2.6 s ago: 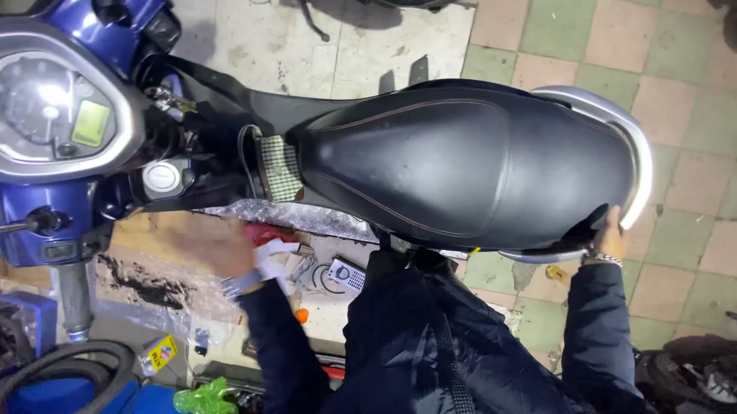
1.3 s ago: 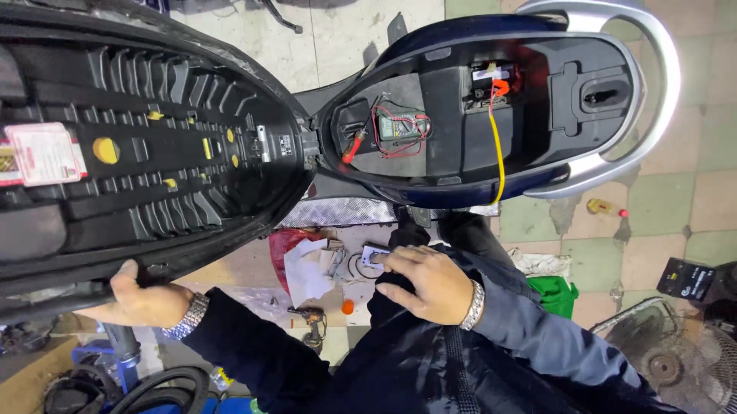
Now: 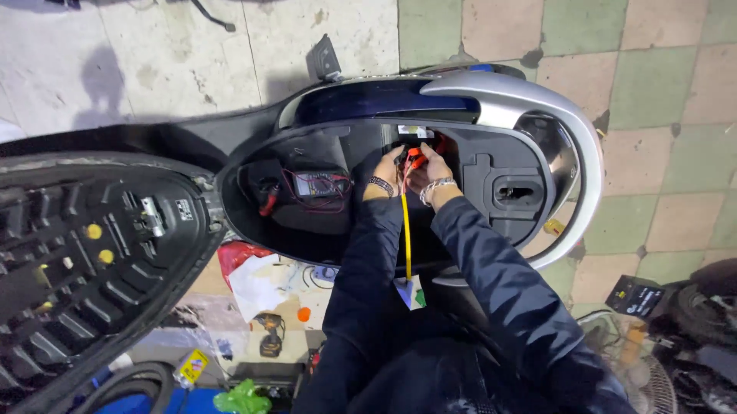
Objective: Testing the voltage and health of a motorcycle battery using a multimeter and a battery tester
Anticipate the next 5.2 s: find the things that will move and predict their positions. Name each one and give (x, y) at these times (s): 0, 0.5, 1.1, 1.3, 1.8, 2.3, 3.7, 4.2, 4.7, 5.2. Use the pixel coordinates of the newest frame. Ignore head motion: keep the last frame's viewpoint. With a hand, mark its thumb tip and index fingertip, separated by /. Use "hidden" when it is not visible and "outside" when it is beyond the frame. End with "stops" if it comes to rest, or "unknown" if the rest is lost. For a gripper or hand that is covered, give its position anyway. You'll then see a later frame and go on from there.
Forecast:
black hinged scooter seat: (63, 265) (63, 265) (63, 265) (63, 265) (63, 265) (63, 265) (63, 265) (63, 265) (63, 265) outside
yellow jumper cable with red and black clamps: (407, 190) (405, 187) (404, 197) (395, 207) (411, 258) (539, 385) (521, 237) (514, 231) stops
left hand: (406, 139)/(412, 155) (409, 150)/(410, 160) (409, 162)/(408, 170) (407, 171)/(404, 179) (399, 227)/(397, 229) (557, 366)/(553, 364) (509, 207)/(505, 200) (523, 232)/(519, 223) (464, 295)/(457, 285) outside
right hand: (421, 142)/(413, 159) (408, 148)/(410, 158) (406, 163)/(410, 168) (402, 175)/(404, 181) (419, 248)/(427, 248) (537, 403)/(544, 409) (566, 243)/(559, 241) (551, 238)/(564, 237) (490, 289)/(486, 276) outside/(307, 389)

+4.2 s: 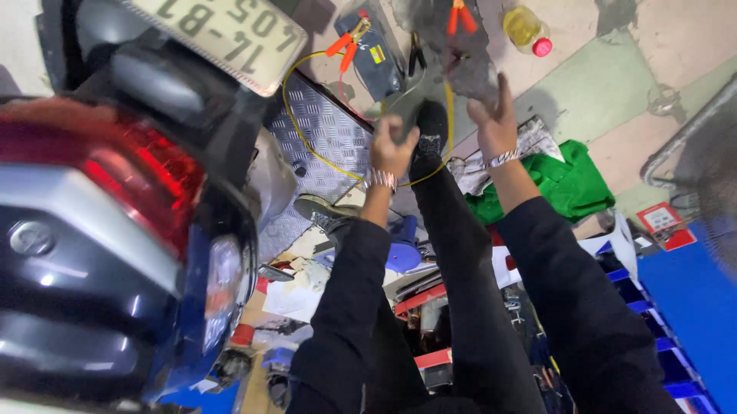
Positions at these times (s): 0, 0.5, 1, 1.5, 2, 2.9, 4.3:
left hand: (416, 132)/(400, 124) (308, 347)/(299, 334) outside outside outside outside outside
right hand: (469, 103)/(503, 72) (334, 323)/(328, 299) outside outside outside outside outside

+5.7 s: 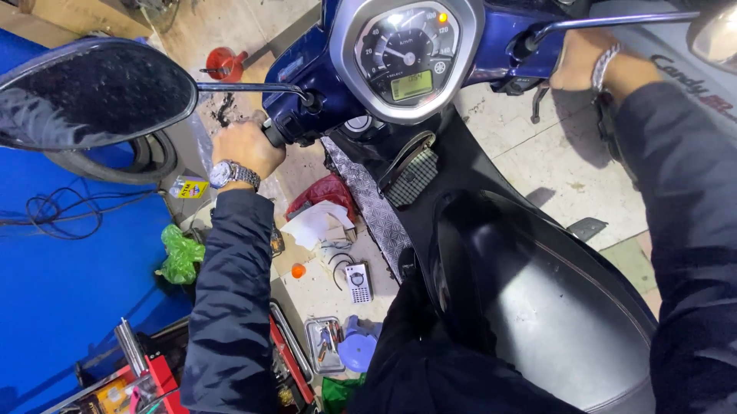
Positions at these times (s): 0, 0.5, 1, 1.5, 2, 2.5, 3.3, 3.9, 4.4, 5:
left hand: (277, 144)/(263, 126) (277, 144)/(262, 128) (279, 141)/(263, 126) (277, 146)/(261, 127) (280, 142)/(263, 125) (278, 146)/(261, 129) (272, 145)/(259, 126) (271, 144)/(256, 126) (271, 148)/(258, 131) (270, 146)/(250, 136)
right hand: (553, 83)/(565, 72) (556, 29)/(564, 57) (533, 101)/(522, 71) (540, 56)/(559, 59) (526, 106)/(524, 31) (516, 107)/(537, 29) (514, 100)/(567, 43) (514, 100)/(564, 41) (521, 98)/(550, 31) (513, 97)/(564, 50)

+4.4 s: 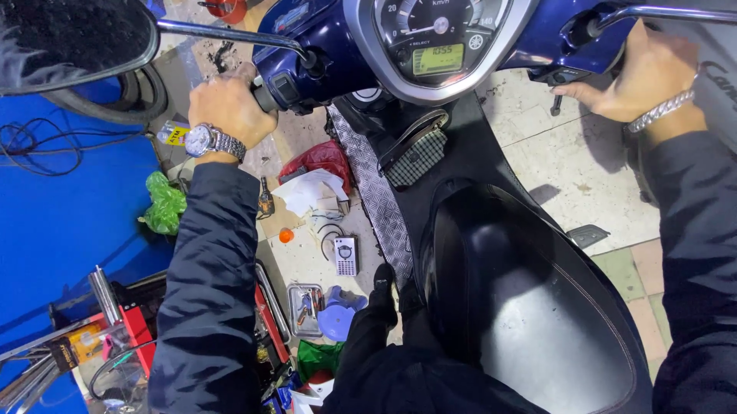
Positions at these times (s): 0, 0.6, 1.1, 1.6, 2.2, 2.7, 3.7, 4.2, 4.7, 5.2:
left hand: (268, 109)/(254, 86) (267, 106)/(244, 91) (265, 109)/(251, 97) (265, 109)/(247, 102) (264, 110)/(253, 89) (268, 107)/(252, 84) (265, 107)/(246, 97) (267, 112)/(253, 100) (267, 111)/(249, 103) (270, 112)/(260, 82)
right hand: (563, 89)/(616, 13) (554, 87)/(627, 39) (565, 95)/(578, 26) (561, 89)/(613, 13) (554, 86)/(626, 38) (562, 93)/(597, 20) (554, 88)/(619, 32) (565, 99)/(592, 18) (562, 93)/(604, 23) (567, 101)/(604, 21)

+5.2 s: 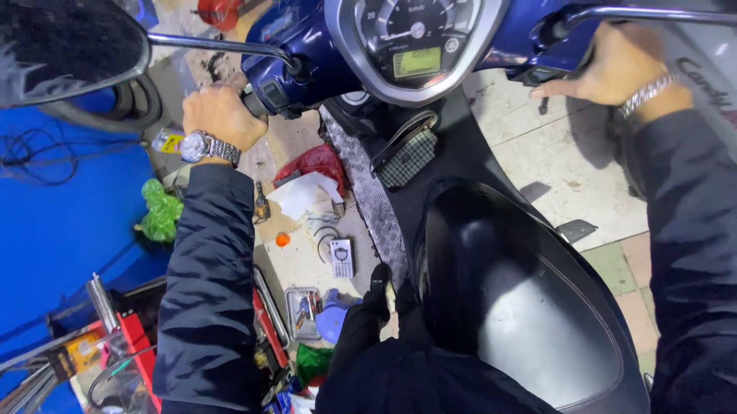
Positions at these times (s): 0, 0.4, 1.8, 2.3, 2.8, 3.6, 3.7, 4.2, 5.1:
black hinged scooter seat: (530, 310) (530, 310) (556, 385) (532, 328) (506, 266) hidden hidden hidden (377, 110)
silver battery tester with dial and leads: (342, 258) (342, 258) (342, 258) (342, 258) (342, 258) (342, 258) (341, 251) (342, 285) (556, 410)
left hand: (256, 115)/(246, 87) (266, 109)/(246, 82) (421, 346)/(430, 330) (411, 337)/(415, 318) (396, 361)/(397, 343) (357, 267)/(332, 260) (359, 263)/(333, 256) (348, 302)/(331, 278) (520, 394)/(574, 379)
right hand: (538, 99)/(571, 24) (489, 225)/(523, 209) outside unknown

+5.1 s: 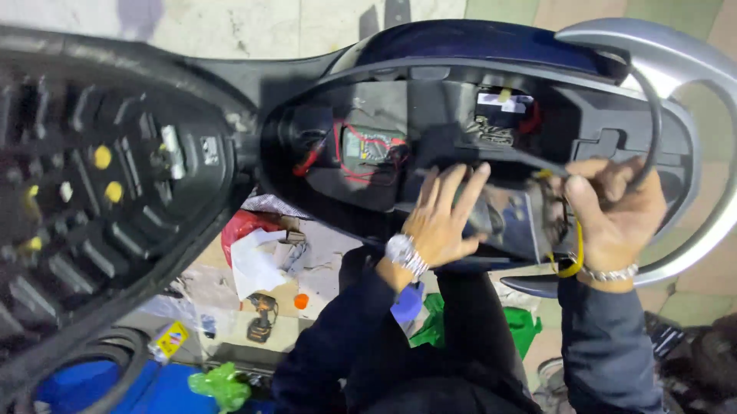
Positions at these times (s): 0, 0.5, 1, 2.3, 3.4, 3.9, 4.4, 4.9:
silver battery tester with dial and leads: (507, 221) (443, 210) (450, 202) stops
left hand: (479, 239)/(482, 172) (458, 216)/(455, 162) (459, 127)/(467, 132) (471, 125)/(469, 126) (473, 131)/(474, 114) stops
right hand: (565, 179)/(604, 198) (501, 173)/(515, 196) (537, 151)/(516, 164) (514, 140)/(511, 155) (524, 132)/(518, 145) stops

